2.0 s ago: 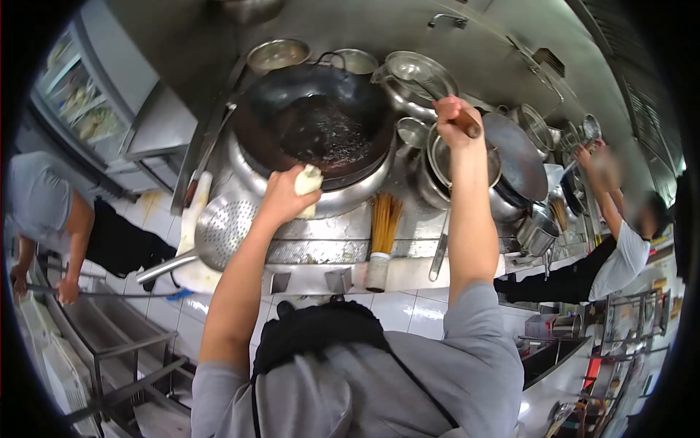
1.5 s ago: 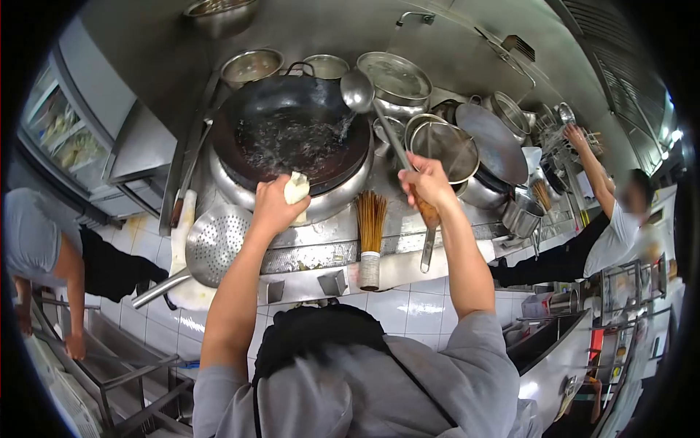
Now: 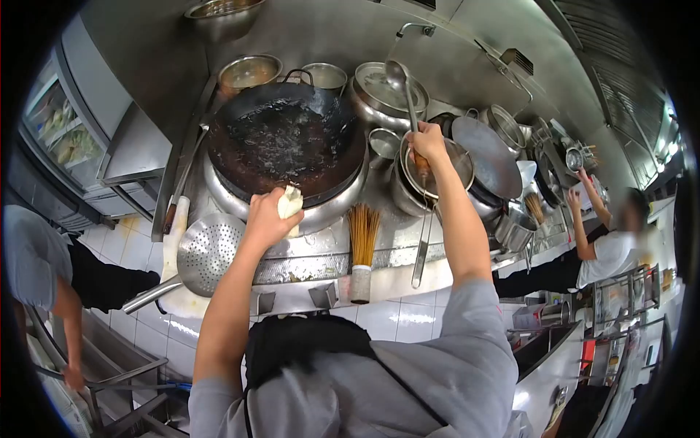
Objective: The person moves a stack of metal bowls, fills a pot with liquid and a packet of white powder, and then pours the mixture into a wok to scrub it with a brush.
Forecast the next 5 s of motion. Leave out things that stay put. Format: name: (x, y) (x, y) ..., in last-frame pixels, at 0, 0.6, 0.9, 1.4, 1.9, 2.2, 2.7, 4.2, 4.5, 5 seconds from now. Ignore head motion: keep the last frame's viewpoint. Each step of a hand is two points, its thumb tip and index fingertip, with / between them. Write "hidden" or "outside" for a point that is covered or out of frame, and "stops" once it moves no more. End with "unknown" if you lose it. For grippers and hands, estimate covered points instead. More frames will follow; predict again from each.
long metal ladle with wooden handle: (410, 106) (406, 107) (364, 144) (402, 101) (407, 101) (379, 129) (400, 108) (411, 103) (407, 103) (365, 139)
right hand: (409, 135)/(409, 135) (424, 102)/(421, 105) (391, 152)/(391, 158) (406, 137)/(407, 128) (421, 99)/(422, 104) (410, 135)/(402, 140) (402, 142)/(400, 137) (407, 121)/(407, 123) (420, 102)/(422, 105) (395, 154)/(388, 158)

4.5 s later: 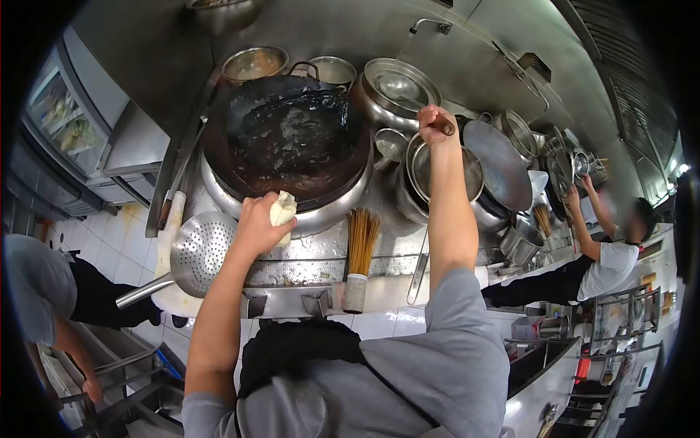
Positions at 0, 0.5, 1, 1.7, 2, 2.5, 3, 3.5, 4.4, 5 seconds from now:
long metal ladle with wooden handle: (417, 104) (372, 138) (421, 105) (385, 122) (378, 131) (413, 108) (405, 108) (371, 166) (421, 111) (393, 128)
wadded pale yellow cloth: (283, 210) (290, 203) (283, 211) (290, 205) (291, 206) (281, 214) (268, 207) (281, 213) (293, 209) (286, 227)
left hand: (295, 222)/(282, 205) (292, 224)/(279, 209) (294, 222)/(282, 207) (293, 225)/(280, 207) (291, 226)/(278, 208) (293, 223)/(281, 207) (292, 223)/(288, 200) (299, 233)/(293, 211) (295, 229)/(283, 209) (289, 246)/(279, 222)
right hand: (431, 104)/(432, 108) (397, 163)/(389, 167) (414, 125)/(415, 127) (410, 135)/(400, 139) (391, 178)/(390, 165) (411, 110)/(411, 110) (419, 118)/(421, 131) (374, 232)/(378, 211) (444, 99)/(432, 94) (405, 176)/(408, 156)

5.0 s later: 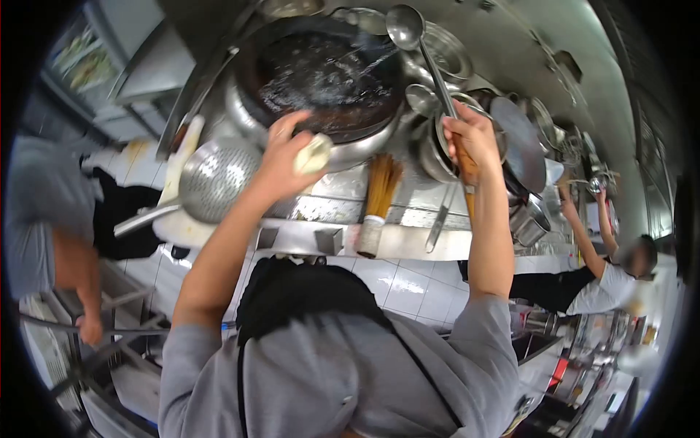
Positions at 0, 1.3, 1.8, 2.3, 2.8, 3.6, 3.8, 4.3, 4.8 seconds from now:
long metal ladle with wooden handle: (435, 79) (410, 100) (405, 194) (403, 217) (400, 229) stops
wadded pale yellow cloth: (313, 155) (299, 229) (292, 235) stops
long pale yellow towel: hidden hidden hidden (300, 255) (313, 272) (317, 279) (315, 278) (315, 281) (313, 295)
left hand: (320, 169)/(314, 143) (288, 245)/(289, 219) (295, 257)/(296, 223) (299, 269)/(293, 263) (306, 303)/(305, 297) (328, 139)/(316, 134) (324, 139)/(315, 135) (331, 155)/(325, 143) (312, 289)/(314, 282)
right hand: (447, 120)/(449, 104) (429, 112)/(428, 114) (385, 265)/(406, 239) (393, 273)/(406, 255) (322, 285)/(327, 279) (330, 301)/(333, 300) (326, 297)/(332, 303) (324, 299)/(327, 306) (338, 353)/(340, 351)

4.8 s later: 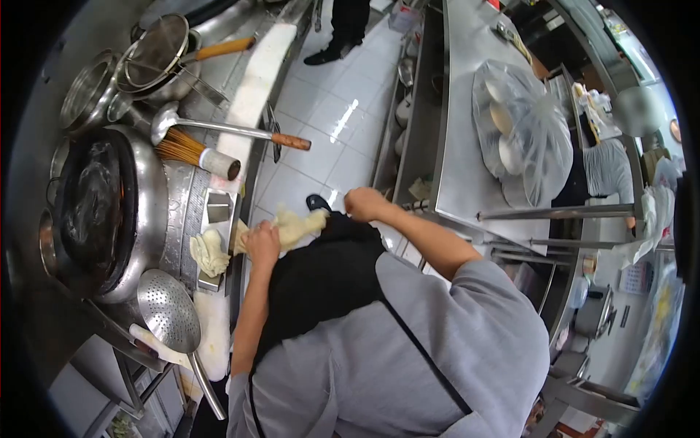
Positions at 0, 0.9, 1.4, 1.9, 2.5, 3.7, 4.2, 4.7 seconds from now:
long pale yellow towel: (289, 228) (249, 219) (249, 219) (249, 219) hidden hidden hidden hidden
left hand: (274, 230)/(268, 227) (325, 225)/(319, 233) (340, 129)/(339, 118) (303, 163)/(304, 162) (310, 145)/(310, 146) (472, 175)/(476, 181) (449, 267)/(445, 264) (421, 311)/(416, 308)
right hand: (352, 213)/(352, 210) (358, 200)/(362, 201) (373, 144)/(377, 146) (425, 117)/(431, 98) (424, 114)/(433, 99) (459, 220)/(449, 237) (387, 296)/(373, 296) (384, 320)/(373, 321)

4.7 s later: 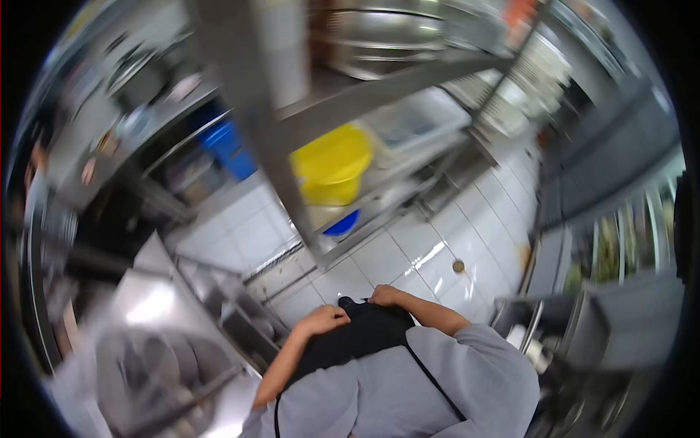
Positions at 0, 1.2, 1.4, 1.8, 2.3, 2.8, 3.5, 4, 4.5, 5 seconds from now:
left hand: (347, 321)/(347, 321) (481, 240)/(474, 238) (507, 225)/(496, 222) (542, 205)/(545, 196) (527, 180)/(522, 179) (565, 155)/(562, 156) (553, 124)/(552, 124) (543, 88)/(544, 88) (560, 42)/(559, 35) (540, 26)/(540, 20)
right hand: (368, 301)/(376, 303) (496, 219)/(494, 226) (506, 241)/(505, 248) (520, 279)/(519, 279) (552, 221)/(552, 227) (554, 169)/(554, 177) (553, 135)/(555, 139) (549, 96)/(545, 97) (567, 51)/(562, 44) (545, 34)/(540, 30)

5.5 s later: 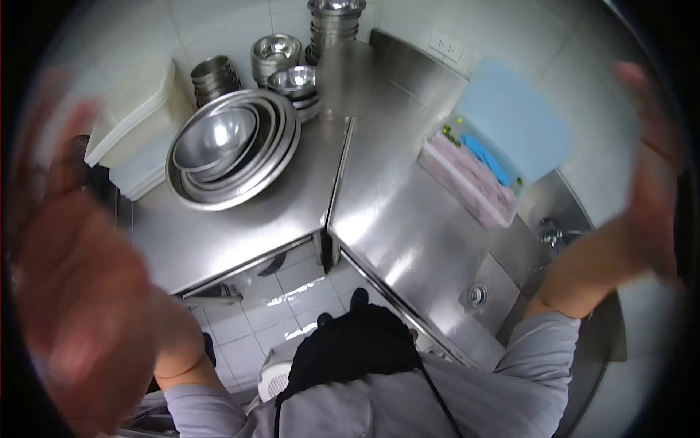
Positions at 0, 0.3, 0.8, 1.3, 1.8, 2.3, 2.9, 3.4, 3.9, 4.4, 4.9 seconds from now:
tall stack of metal bowls: (335, 38) (335, 38) (334, 35) (338, 41) (344, 41) (380, 52) (411, 148) (415, 157) (416, 164) (433, 168) (440, 123)

